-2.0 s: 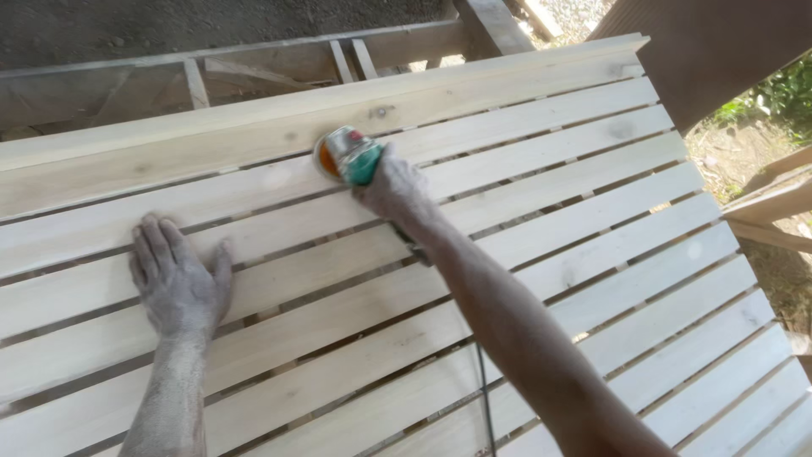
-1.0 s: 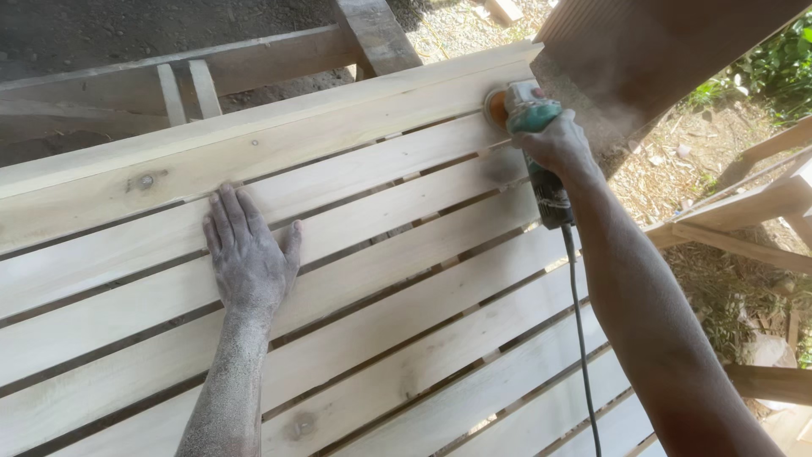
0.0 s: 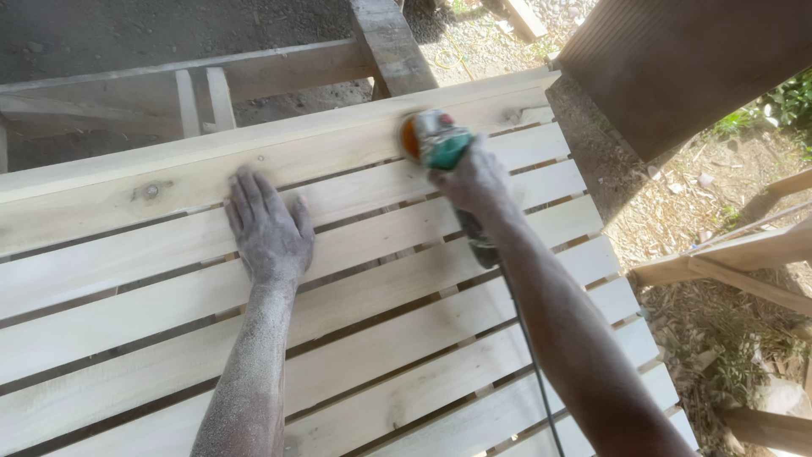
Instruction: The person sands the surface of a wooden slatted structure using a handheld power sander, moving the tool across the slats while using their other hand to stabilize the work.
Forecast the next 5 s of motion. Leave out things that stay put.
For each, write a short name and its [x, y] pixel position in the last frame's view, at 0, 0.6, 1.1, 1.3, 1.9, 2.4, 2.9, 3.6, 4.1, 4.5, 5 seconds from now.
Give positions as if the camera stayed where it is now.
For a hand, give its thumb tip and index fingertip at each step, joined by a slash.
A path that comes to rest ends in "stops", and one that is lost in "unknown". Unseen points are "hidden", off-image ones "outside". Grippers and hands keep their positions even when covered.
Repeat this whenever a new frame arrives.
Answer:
teal corded power sander with orange disc: [447, 154] [383, 161] [600, 113] [598, 127] [575, 165] [596, 171] [603, 161] [546, 205] [654, 165] [632, 181] [504, 209]
left hand: [299, 197]/[251, 171] [212, 185]/[158, 165] [244, 180]/[186, 144] [317, 187]/[261, 145] [330, 216]/[282, 176] [297, 238]/[243, 203] [290, 283]/[229, 262] [369, 275]/[318, 249] [301, 317]/[268, 332] [307, 310]/[247, 301] [331, 269]/[269, 259]
right hand: [436, 179]/[470, 152] [387, 189]/[406, 159] [576, 133]/[631, 113] [574, 145]/[623, 130] [558, 184]/[592, 165] [586, 187]/[621, 169] [587, 180]/[625, 164] [544, 224]/[567, 197] [640, 185]/[671, 169] [621, 197]/[640, 167] [497, 231]/[526, 204]

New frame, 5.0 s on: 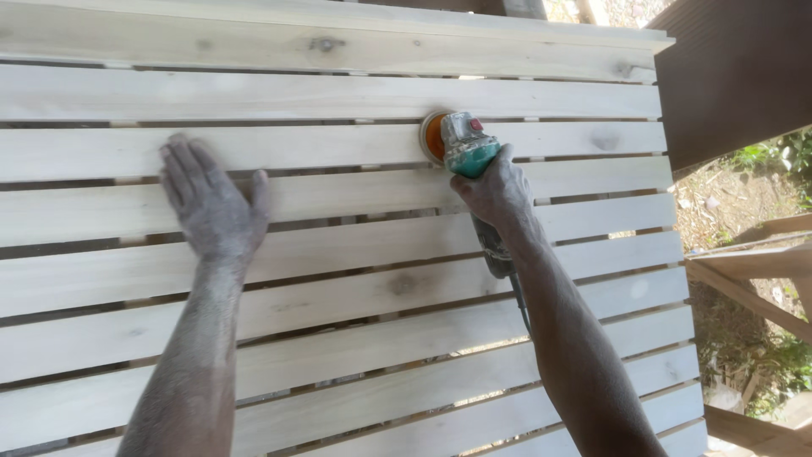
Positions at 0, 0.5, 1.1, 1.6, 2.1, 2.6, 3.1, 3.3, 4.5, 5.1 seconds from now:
teal corded power sander with orange disc: [473, 160] [298, 141] [415, 160] [564, 157] [521, 149] [223, 126] outside outside [271, 101] outside
left hand: [263, 173]/[192, 142] [188, 172]/[145, 135] [143, 181]/[69, 140] unknown
right hand: [457, 182]/[499, 161] [287, 167]/[325, 140] [398, 182]/[438, 160] [535, 174]/[565, 136] [488, 169]/[526, 139] [206, 155]/[256, 125] outside outside [243, 130]/[300, 112] outside

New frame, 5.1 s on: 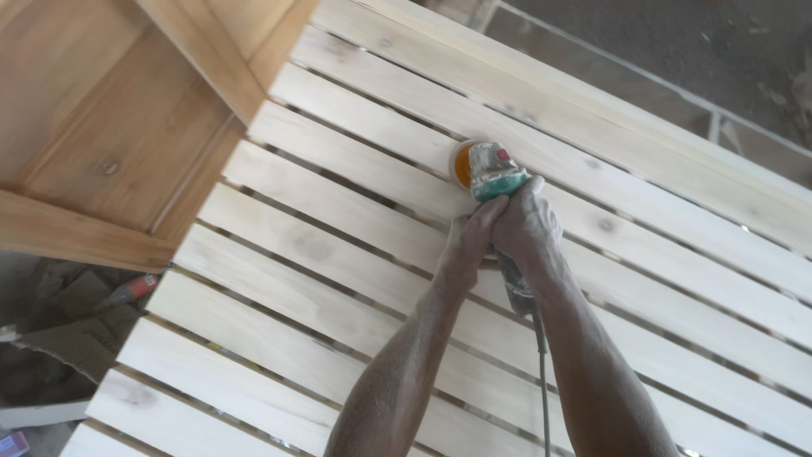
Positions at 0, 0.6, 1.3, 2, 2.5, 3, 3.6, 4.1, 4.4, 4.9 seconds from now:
teal corded power sander with orange disc: [500, 187] [342, 102] [350, 118] [539, 198] [675, 270] outside outside outside outside [811, 392]
left hand: [501, 191]/[510, 195] [337, 111]/[356, 132] [346, 127]/[369, 145] [538, 208]/[547, 219] [678, 284]/[667, 295] [609, 220]/[590, 163] [607, 213]/[581, 165] [558, 195]/[505, 151] [539, 208]/[483, 175] [710, 357]/[679, 298]
right hand: [483, 199]/[527, 182] [343, 127]/[374, 104] [359, 129]/[383, 114] [532, 217]/[568, 205] [647, 286]/[696, 287] outside outside outside outside [781, 400]/outside

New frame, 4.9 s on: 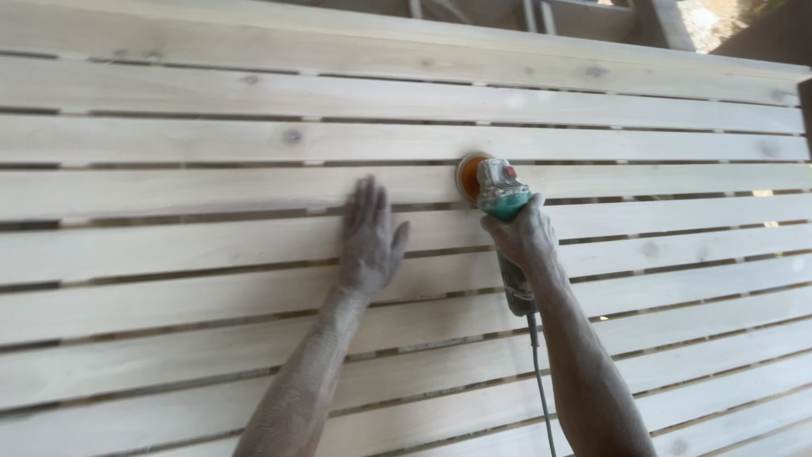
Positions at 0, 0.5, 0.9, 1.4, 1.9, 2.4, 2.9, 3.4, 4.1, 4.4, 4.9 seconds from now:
teal corded power sander with orange disc: [506, 204] [269, 180] [21, 143] outside outside outside [240, 174] [193, 180] [276, 190] [387, 188] [521, 181]
left hand: [411, 216]/[379, 177] [262, 192]/[290, 209] [6, 161]/[79, 173] outside outside outside [230, 187]/[262, 195] [178, 193]/[208, 188] [268, 202]/[290, 200] [383, 200]/[393, 203] [504, 195]/[488, 200]
right hand: [487, 221]/[526, 209] [261, 200]/[299, 176] [36, 175]/[66, 130] outside outside outside [233, 197]/[269, 175] [187, 203]/[225, 182] [270, 212]/[303, 192] [375, 210]/[412, 194] [502, 196]/[541, 182]

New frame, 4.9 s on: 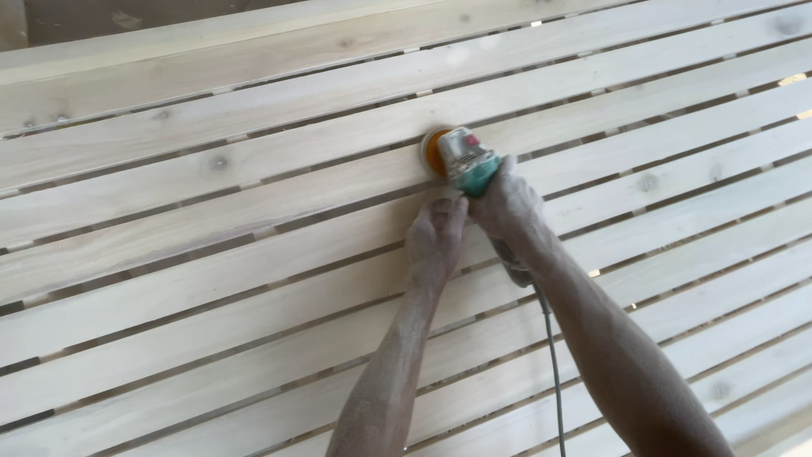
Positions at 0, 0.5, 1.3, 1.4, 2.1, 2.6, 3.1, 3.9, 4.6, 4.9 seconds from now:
teal corded power sander with orange disc: [478, 176] [560, 146] [585, 155] [595, 154] [741, 125] [642, 160] [771, 98] [743, 113] outside outside
left hand: [461, 200]/[449, 205] [276, 216]/[206, 198] [353, 196]/[289, 169] [378, 196]/[314, 167] [498, 170]/[447, 138] [522, 149]/[490, 118] [481, 172]/[428, 149] [624, 119]/[570, 89] [617, 127]/[560, 97] [611, 129]/[557, 101]
right hand: [462, 198]/[500, 172] [540, 170]/[577, 144] [568, 184]/[605, 159] [580, 179]/[618, 156] [715, 146]/[734, 123] [632, 187]/[661, 157] [753, 131]/[787, 108] [739, 138]/[764, 113] outside outside

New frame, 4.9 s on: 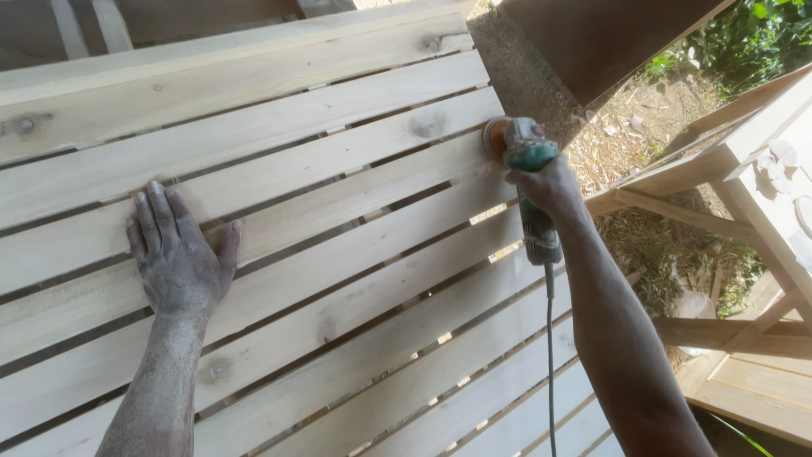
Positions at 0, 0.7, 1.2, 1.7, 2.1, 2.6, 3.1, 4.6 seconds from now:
teal corded power sander with orange disc: [530, 157] [333, 243] [492, 188] [485, 197] [477, 218] [502, 204] [505, 177] [278, 303]
left hand: [235, 226]/[166, 189] [208, 218]/[169, 187] [227, 239]/[172, 211] [232, 249]/[170, 223] [145, 304]/[62, 277] [143, 307]/[61, 294] [112, 307]/[17, 292] [154, 289]/[98, 259]
right hand: [508, 180]/[530, 171] [345, 273]/[362, 241] [475, 210]/[505, 191] [467, 217]/[499, 201] [461, 237]/[490, 213] [489, 222]/[518, 202] [482, 194]/[499, 184] [265, 330]/[301, 290]

